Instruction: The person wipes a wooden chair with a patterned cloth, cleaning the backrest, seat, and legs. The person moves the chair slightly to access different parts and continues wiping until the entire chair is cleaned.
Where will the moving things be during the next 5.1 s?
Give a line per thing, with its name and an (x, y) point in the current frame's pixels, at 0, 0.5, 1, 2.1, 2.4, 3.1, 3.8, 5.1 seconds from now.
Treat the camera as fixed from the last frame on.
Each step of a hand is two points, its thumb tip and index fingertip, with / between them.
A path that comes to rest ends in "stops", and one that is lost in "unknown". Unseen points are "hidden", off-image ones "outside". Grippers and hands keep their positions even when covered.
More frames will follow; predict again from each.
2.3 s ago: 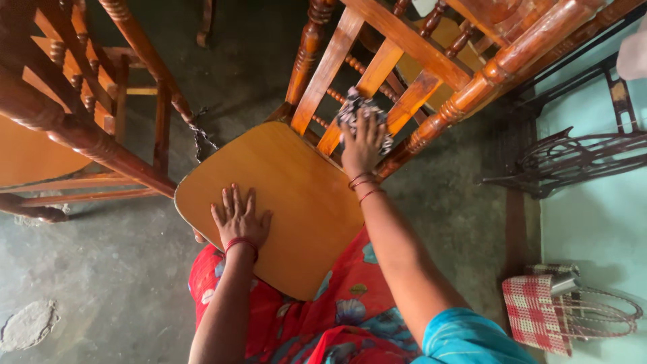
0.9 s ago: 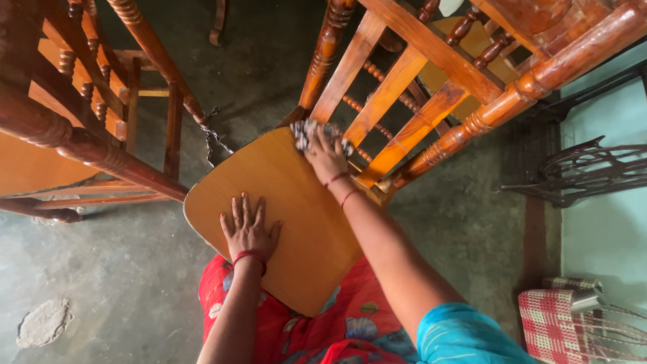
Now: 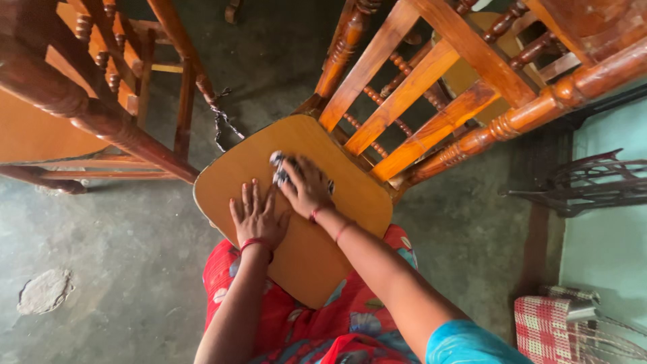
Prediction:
black and pink patterned cloth: (285, 170) (238, 163) (305, 131) (282, 192) (236, 166) (294, 243) (323, 147) (389, 192)
left hand: (289, 214)/(271, 187) (287, 212)/(269, 187) (289, 211)/(269, 184) (273, 200)/(261, 184) (258, 200)/(234, 183) (266, 198)/(241, 181) (269, 202)/(243, 180) (305, 221)/(287, 194)
right hand: (284, 185)/(286, 161) (235, 180)/(225, 154) (303, 143)/(308, 122) (269, 216)/(261, 193) (249, 181)/(236, 161) (296, 270)/(278, 258) (328, 160)/(326, 143) (389, 184)/(392, 175)

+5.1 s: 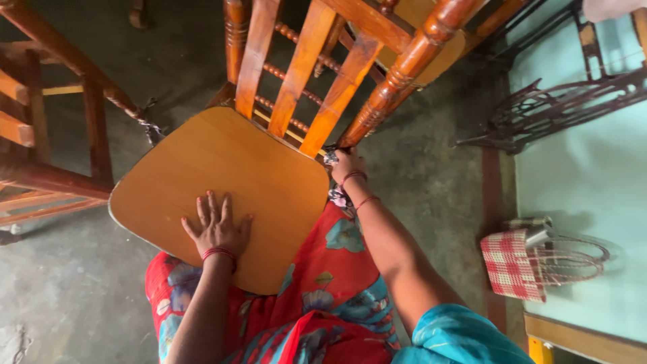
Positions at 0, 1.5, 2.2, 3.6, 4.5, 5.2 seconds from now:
black and pink patterned cloth: (336, 172) (414, 64) outside outside (391, 59) (275, 47)
right hand: (334, 164)/(336, 155) (403, 95)/(407, 74) outside outside (370, 84)/(368, 79) (255, 79)/(252, 55)

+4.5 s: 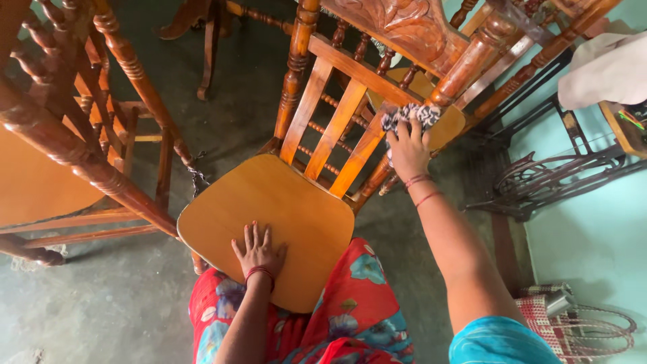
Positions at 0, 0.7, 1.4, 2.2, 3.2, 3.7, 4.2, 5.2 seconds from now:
wooden chair with carved slatted backrest: (312, 174) (312, 174) (312, 174) (312, 174) (312, 174) (312, 174) (319, 173) (374, 170)
black and pink patterned cloth: (409, 119) (315, 106) (364, 96) (314, 195) (338, 193) (381, 110) (467, 67) (476, 137)
left hand: (285, 246)/(266, 225) (286, 243)/(267, 223) (286, 240)/(267, 220) (286, 239)/(266, 219) (287, 239)/(267, 218) (337, 281)/(317, 248) (330, 285)/(319, 247) (325, 224)/(319, 195)
right hand: (392, 137)/(390, 134) (296, 129)/(296, 111) (351, 120)/(346, 104) (321, 194)/(310, 187) (332, 208)/(323, 196) (380, 126)/(392, 110) (459, 48)/(487, 22) (483, 101)/(494, 84)

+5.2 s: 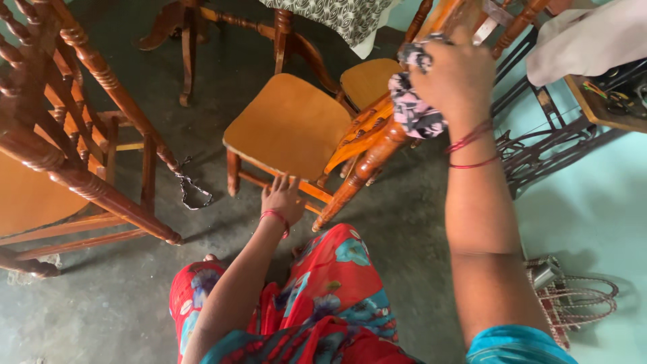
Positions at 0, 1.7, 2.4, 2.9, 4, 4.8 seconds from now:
wooden chair with carved slatted backrest: (344, 147) (302, 154) (307, 143) (265, 161) (273, 172) (262, 182)
black and pink patterned cloth: (417, 99) hidden (211, 103) (330, 123) hidden (354, 68)
left hand: (304, 201)/(296, 175) (247, 184)/(232, 153) (193, 183)/(180, 162) (187, 187)/(177, 166) (163, 206)/(138, 174) (136, 214)/(128, 190)

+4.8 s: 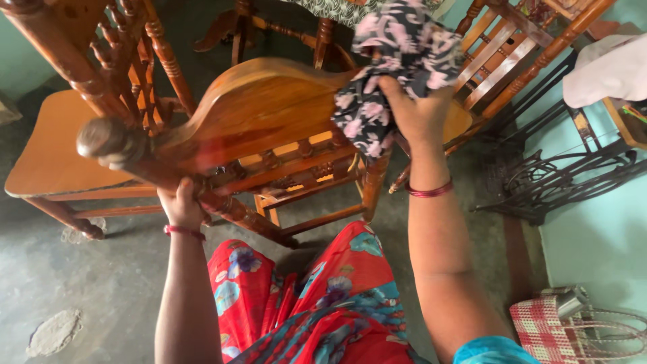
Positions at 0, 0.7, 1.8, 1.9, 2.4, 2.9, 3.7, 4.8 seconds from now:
wooden chair with carved slatted backrest: (293, 170) (307, 151) (304, 146) (307, 160) (309, 141) (338, 135) (297, 144) (291, 152)
black and pink patterned cloth: (396, 66) (438, 72) (349, 66) (310, 72) (389, 104) (301, 134) (335, 122) (311, 74)
left hand: (187, 179)/(181, 159) (248, 135)/(212, 115) (260, 88)/(251, 91) (258, 91)/(250, 88) (257, 89)/(250, 80) (254, 90)/(247, 79) (253, 93)/(248, 82) (256, 85)/(247, 78)
right hand: (383, 80)/(414, 51) (434, 71)/(454, 64) (360, 66)/(376, 38) (286, 92)/(297, 59) (373, 112)/(398, 90) (263, 158)/(271, 136) (315, 135)/(341, 111) (280, 105)/(298, 68)

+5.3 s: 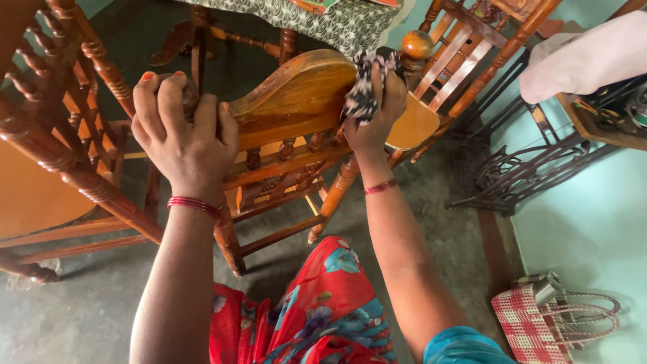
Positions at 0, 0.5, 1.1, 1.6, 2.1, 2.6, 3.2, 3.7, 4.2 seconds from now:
wooden chair with carved slatted backrest: (283, 164) (288, 164) (289, 161) (286, 161) (274, 170) (290, 154) (267, 172) (278, 165) (288, 163)
black and pink patterned cloth: (366, 86) (439, 76) (416, 66) (352, 157) (346, 114) (264, 162) (306, 131) (360, 53) (389, 119)
left hand: (212, 117)/(208, 104) (209, 121)/(206, 108) (206, 124)/(204, 114) (207, 116)/(206, 105) (206, 118)/(203, 101) (221, 176)/(176, 152) (222, 179)/(191, 157) stops
right hand: (354, 96)/(373, 68) (426, 86)/(440, 60) (410, 53)/(431, 31) (353, 158)/(374, 138) (322, 127)/(360, 100) (252, 186)/(238, 177) (289, 147)/(298, 127) (320, 68)/(341, 33) (378, 120)/(409, 104)

